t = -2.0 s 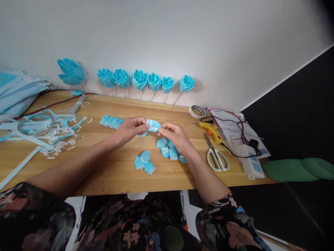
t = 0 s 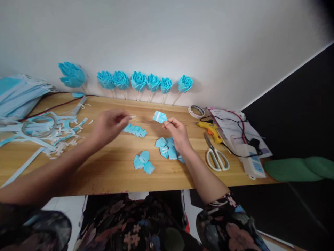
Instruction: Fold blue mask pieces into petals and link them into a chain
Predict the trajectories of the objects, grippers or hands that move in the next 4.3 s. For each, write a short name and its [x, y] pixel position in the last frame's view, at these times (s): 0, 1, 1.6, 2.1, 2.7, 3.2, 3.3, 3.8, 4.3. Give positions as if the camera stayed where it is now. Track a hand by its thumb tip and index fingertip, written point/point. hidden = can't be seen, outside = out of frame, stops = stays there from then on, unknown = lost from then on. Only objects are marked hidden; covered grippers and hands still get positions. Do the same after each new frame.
folded blue mask petal: [160, 117] [152, 128] [157, 122] stops
left hand: [130, 118]/[128, 122] [149, 126]/[149, 126] [155, 124]/[150, 130] [153, 124]/[150, 130] [153, 129]/[153, 128] [152, 129]/[152, 129] [152, 130]/[153, 129] [150, 128]/[151, 130] [72, 115]/[69, 122]
right hand: [164, 122]/[164, 126] [156, 130]/[156, 134] [158, 127]/[159, 132] [157, 127]/[159, 132] stops

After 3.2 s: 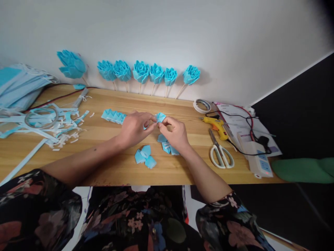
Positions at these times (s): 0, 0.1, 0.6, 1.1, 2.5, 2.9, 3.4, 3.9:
folded blue mask petal: [160, 118] [161, 118] [160, 118] [158, 117] [170, 114] [155, 127] [149, 130] [150, 131]
left hand: [154, 124]/[155, 123] [154, 124]/[155, 123] [152, 122]/[153, 124] [73, 107]/[69, 114] [141, 120]/[145, 120] [139, 127]/[142, 131] [139, 130]/[140, 133] [137, 130]/[138, 134]
right hand: [160, 124]/[164, 130] [160, 124]/[164, 130] [160, 124]/[164, 129] [160, 122]/[164, 127] [176, 109]/[174, 114] [158, 122]/[158, 125] [152, 126]/[153, 129] [153, 127]/[154, 129]

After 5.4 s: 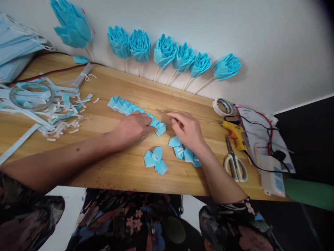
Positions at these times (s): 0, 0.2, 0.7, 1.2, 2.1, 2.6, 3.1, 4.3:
left hand: [151, 130]/[152, 131] [150, 129]/[152, 131] [148, 131]/[150, 133] [146, 131]/[148, 133] [144, 128]/[149, 130] [145, 129]/[148, 131] [148, 131]/[149, 133] [104, 91]/[112, 96]
right hand: [173, 121]/[163, 117] [168, 125]/[156, 128] [174, 124]/[159, 125] [171, 124]/[158, 126] [168, 124]/[155, 123] [170, 122]/[156, 118] [171, 123]/[156, 120] [170, 122]/[158, 124]

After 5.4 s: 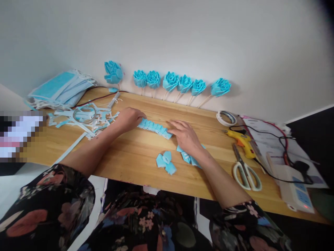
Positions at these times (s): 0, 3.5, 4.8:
folded blue mask petal: hidden [196, 168] [191, 139]
chain of blue petals: [152, 126] [143, 124] [143, 124]
left hand: [140, 117]/[145, 119] outside/[194, 248] [195, 144]/[191, 143]
right hand: [177, 133]/[166, 132] [199, 175]/[198, 167] [199, 142]/[199, 140]

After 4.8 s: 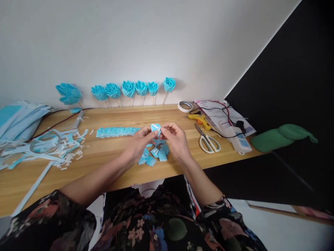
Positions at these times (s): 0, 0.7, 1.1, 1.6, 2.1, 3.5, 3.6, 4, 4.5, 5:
folded blue mask petal: [156, 129] [147, 130] [140, 127] [136, 125] [139, 127] [140, 125] [141, 125] [142, 127] [142, 126] [142, 119]
left hand: [159, 132]/[158, 132] [150, 130]/[146, 133] [145, 129]/[142, 131] [139, 126]/[136, 130] [140, 128]/[137, 132] [139, 128]/[140, 128] [139, 128]/[140, 128] [139, 129]/[141, 129] [137, 128]/[139, 130] [117, 119]/[120, 121]
right hand: [161, 128]/[163, 128] [151, 129]/[152, 130] [145, 127]/[148, 131] [142, 121]/[143, 127] [144, 125]/[146, 129] [144, 127]/[143, 130] [144, 128]/[143, 130] [144, 129]/[143, 132] [144, 128]/[143, 131] [148, 122]/[149, 124]

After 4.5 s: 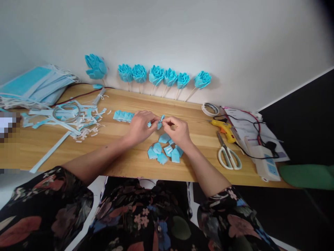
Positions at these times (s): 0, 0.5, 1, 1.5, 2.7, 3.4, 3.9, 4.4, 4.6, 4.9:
folded blue mask petal: [162, 120] [164, 112] [162, 114] [164, 112] [160, 114] [167, 111] [164, 114] [167, 115] stops
left hand: [156, 121]/[158, 123] [139, 106]/[141, 109] [158, 118]/[155, 118] [153, 112]/[150, 112] [115, 109]/[114, 97] [164, 113]/[157, 119] [162, 116]/[156, 123] [161, 119]/[160, 121] stops
right hand: [164, 123]/[162, 125] [170, 117]/[169, 119] [167, 118]/[167, 121] [169, 117]/[168, 121] [167, 119]/[166, 122] [174, 113]/[169, 112] [164, 121]/[166, 122] [165, 120]/[171, 124] stops

